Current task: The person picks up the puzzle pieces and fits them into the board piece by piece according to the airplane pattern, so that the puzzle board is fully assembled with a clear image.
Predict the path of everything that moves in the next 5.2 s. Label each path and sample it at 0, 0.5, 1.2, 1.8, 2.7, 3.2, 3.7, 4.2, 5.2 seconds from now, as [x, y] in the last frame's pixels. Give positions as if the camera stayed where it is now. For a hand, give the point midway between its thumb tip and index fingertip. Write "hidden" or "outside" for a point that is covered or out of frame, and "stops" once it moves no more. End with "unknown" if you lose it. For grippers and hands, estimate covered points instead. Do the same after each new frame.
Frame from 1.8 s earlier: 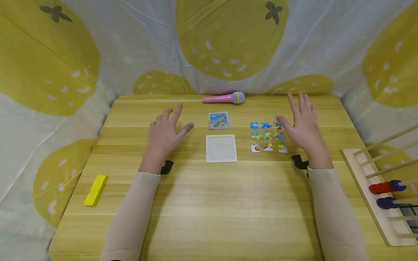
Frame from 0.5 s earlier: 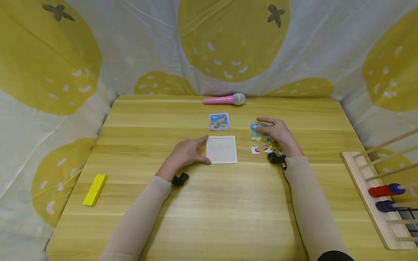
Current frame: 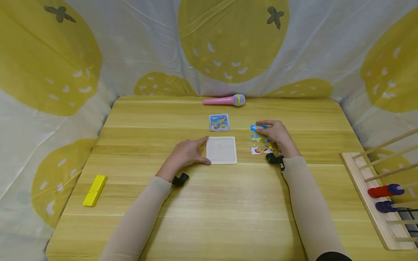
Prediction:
blue corner puzzle piece with cloud: [254, 128] [254, 128] [253, 127] [231, 135] [214, 144] stops
white corner puzzle piece with yellow wing: [283, 151] [283, 151] [283, 151] [283, 151] [283, 151] [283, 151] [283, 151] [278, 150] [274, 148]
right hand: [252, 127] [252, 126] [252, 127] [229, 134] [210, 143] [253, 120] [269, 125] [265, 128] [267, 128]

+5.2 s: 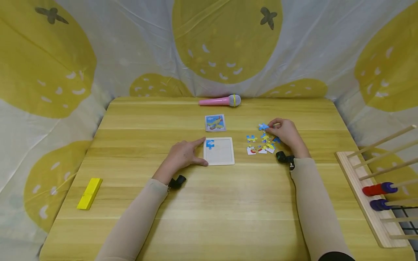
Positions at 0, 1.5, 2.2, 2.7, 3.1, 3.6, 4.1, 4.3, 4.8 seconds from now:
blue sky edge puzzle piece: [263, 127] [218, 142] [217, 143] [216, 142] [220, 142] stops
right hand: [263, 129] [217, 139] [214, 143] [213, 144] [248, 124] [273, 125] [271, 128] stops

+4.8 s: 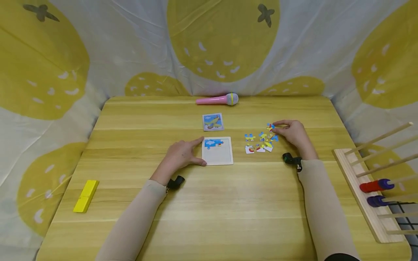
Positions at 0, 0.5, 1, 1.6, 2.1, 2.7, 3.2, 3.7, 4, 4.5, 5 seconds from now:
puzzle piece with red airplane tail: [271, 126] [270, 125] [234, 137] [229, 142] stops
right hand: [269, 127] [267, 124] [233, 137] [226, 143] [223, 143] [222, 145] [233, 132] [251, 128] [246, 135] stops

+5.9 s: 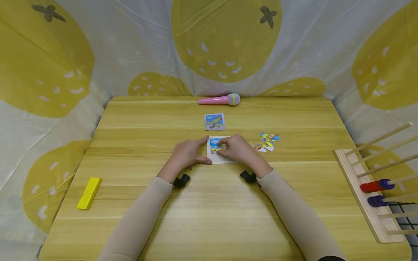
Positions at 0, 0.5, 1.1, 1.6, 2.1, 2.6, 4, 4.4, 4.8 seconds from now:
puzzle piece with yellow fuselage: [265, 136] [265, 136] [265, 136] [265, 136] [265, 136] [265, 136] [255, 133] [224, 148] [223, 149]
right hand: [213, 150] [210, 150] [210, 151] [238, 132] [264, 133] [264, 136] [253, 135] [222, 148] [220, 149]

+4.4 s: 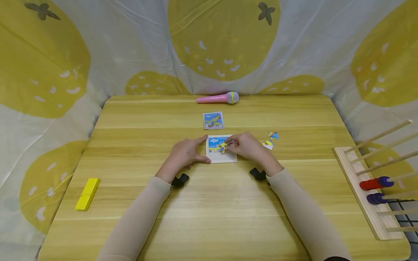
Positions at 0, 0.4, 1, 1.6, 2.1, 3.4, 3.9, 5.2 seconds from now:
blue and white edge puzzle piece: [274, 136] [274, 136] [274, 136] [274, 136] [274, 136] [271, 134] [233, 145] [230, 148]
right hand: [221, 147] [219, 148] [216, 150] [222, 143] [273, 132] [269, 136] [233, 146] [225, 147]

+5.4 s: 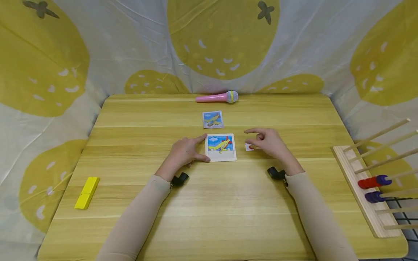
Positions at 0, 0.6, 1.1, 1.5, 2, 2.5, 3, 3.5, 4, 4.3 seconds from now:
white puzzle piece with red nose: [249, 147] [249, 146] [249, 147] [249, 146] [227, 150] [213, 154] stops
right hand: [240, 138] [248, 147] [247, 147] [246, 147] [224, 150] [210, 155] [208, 155] [216, 148] [258, 143] [257, 146]

